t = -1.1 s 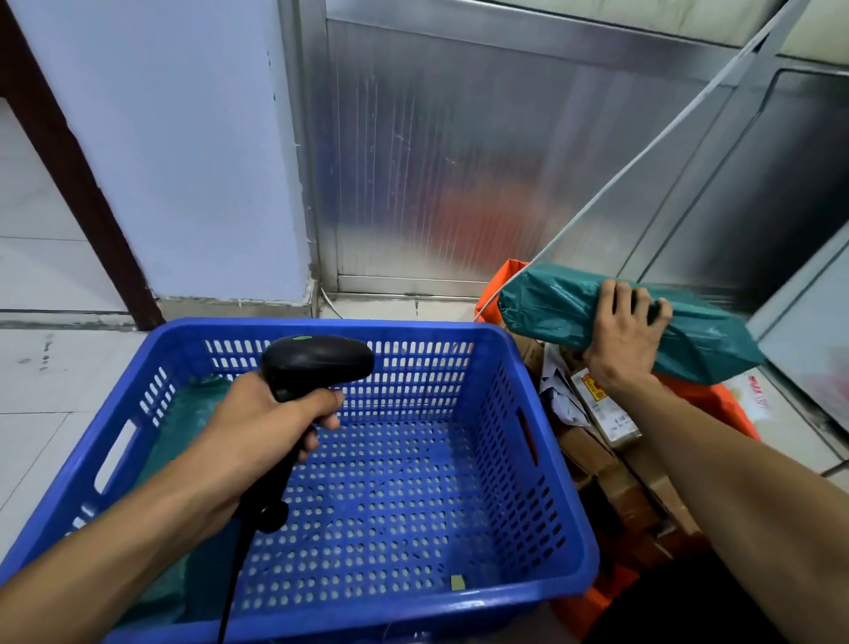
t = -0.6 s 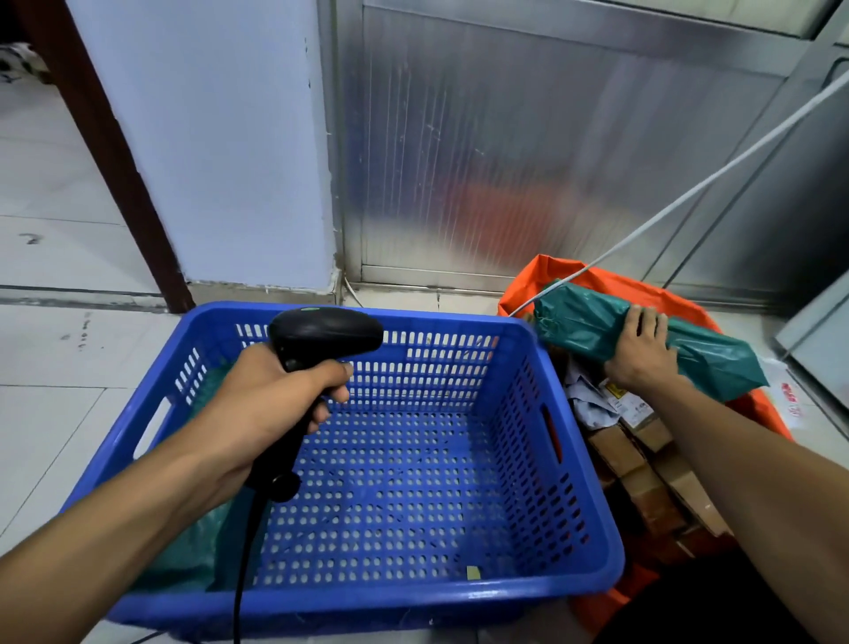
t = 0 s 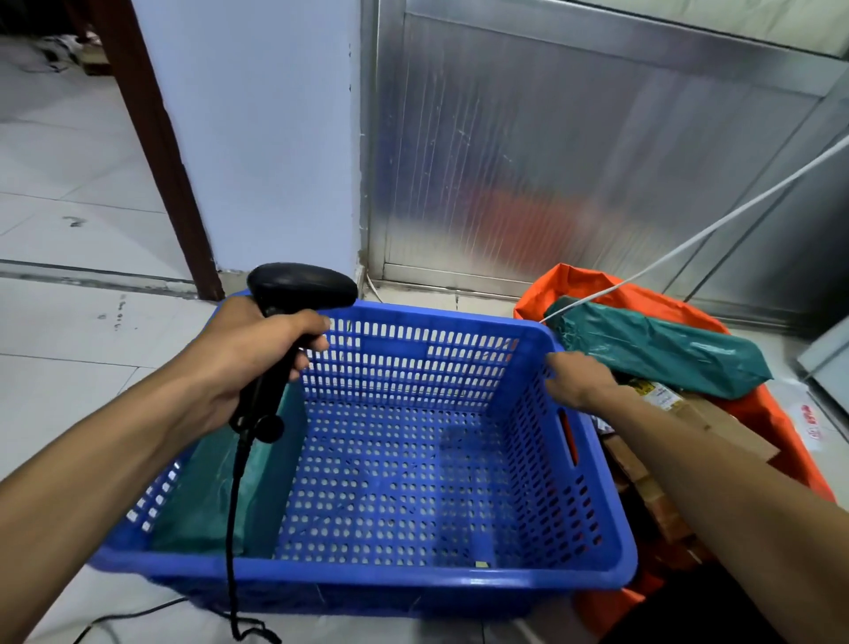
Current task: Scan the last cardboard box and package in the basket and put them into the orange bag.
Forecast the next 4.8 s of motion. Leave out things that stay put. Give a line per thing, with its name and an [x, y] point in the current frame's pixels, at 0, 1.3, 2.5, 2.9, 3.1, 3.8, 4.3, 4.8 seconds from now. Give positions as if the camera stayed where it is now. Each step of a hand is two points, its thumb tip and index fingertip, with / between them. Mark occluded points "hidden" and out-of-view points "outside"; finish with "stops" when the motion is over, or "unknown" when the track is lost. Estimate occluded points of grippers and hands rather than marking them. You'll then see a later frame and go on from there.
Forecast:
black corded barcode scanner: [292, 313] [255, 266] [301, 299] [352, 342] [371, 355] [367, 368] [361, 374] [364, 375]
large green package with white label: [232, 471] [235, 455] [359, 432] [472, 413] [495, 403] [490, 373] [483, 379] [487, 381]
left hand: [327, 319]/[327, 332] [279, 278]/[282, 287] [314, 323]/[314, 337] [364, 366]/[365, 378] [382, 379]/[385, 386] [378, 390]/[374, 401] stops
right hand: [548, 378]/[553, 376] [220, 477]/[302, 421] [392, 415]/[422, 381] [487, 398]/[506, 362] [502, 389]/[510, 361] [498, 364]/[507, 344] [494, 368]/[498, 346] [497, 369]/[501, 350]

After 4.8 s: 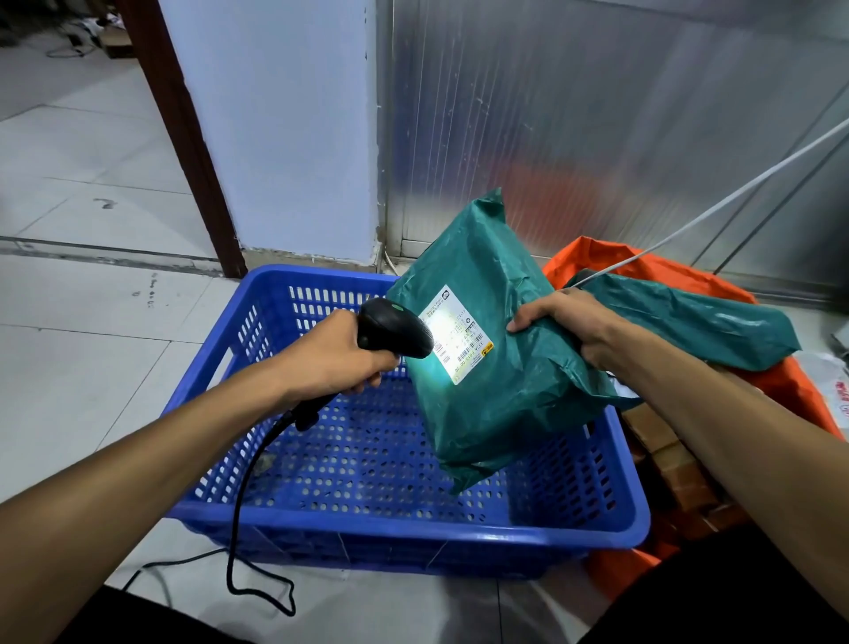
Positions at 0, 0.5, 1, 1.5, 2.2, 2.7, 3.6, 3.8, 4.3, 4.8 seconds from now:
black corded barcode scanner: [381, 340] [381, 343] [381, 339] [386, 336] [413, 342] [419, 348] [421, 353] [417, 355] [383, 362] [357, 330]
large green package with white label: [499, 341] [500, 348] [507, 350] [630, 303] outside [795, 311] [684, 342] [682, 340] [682, 339] [658, 327]
left hand: [394, 360]/[391, 367] [395, 363]/[395, 365] [394, 359]/[398, 358] [396, 359]/[399, 361] [419, 369]/[418, 375] [428, 373]/[429, 374] [428, 379]/[432, 377] [427, 380]/[429, 379] [394, 386]/[395, 390] [369, 354]/[363, 357]
right hand: [510, 335]/[515, 319] [510, 340]/[521, 318] [517, 339]/[541, 304] [618, 346]/[647, 232] [834, 352]/outside [777, 344]/[813, 257] [699, 413]/[681, 355] [700, 401]/[696, 363] [607, 331]/[620, 314] [482, 377]/[484, 364]

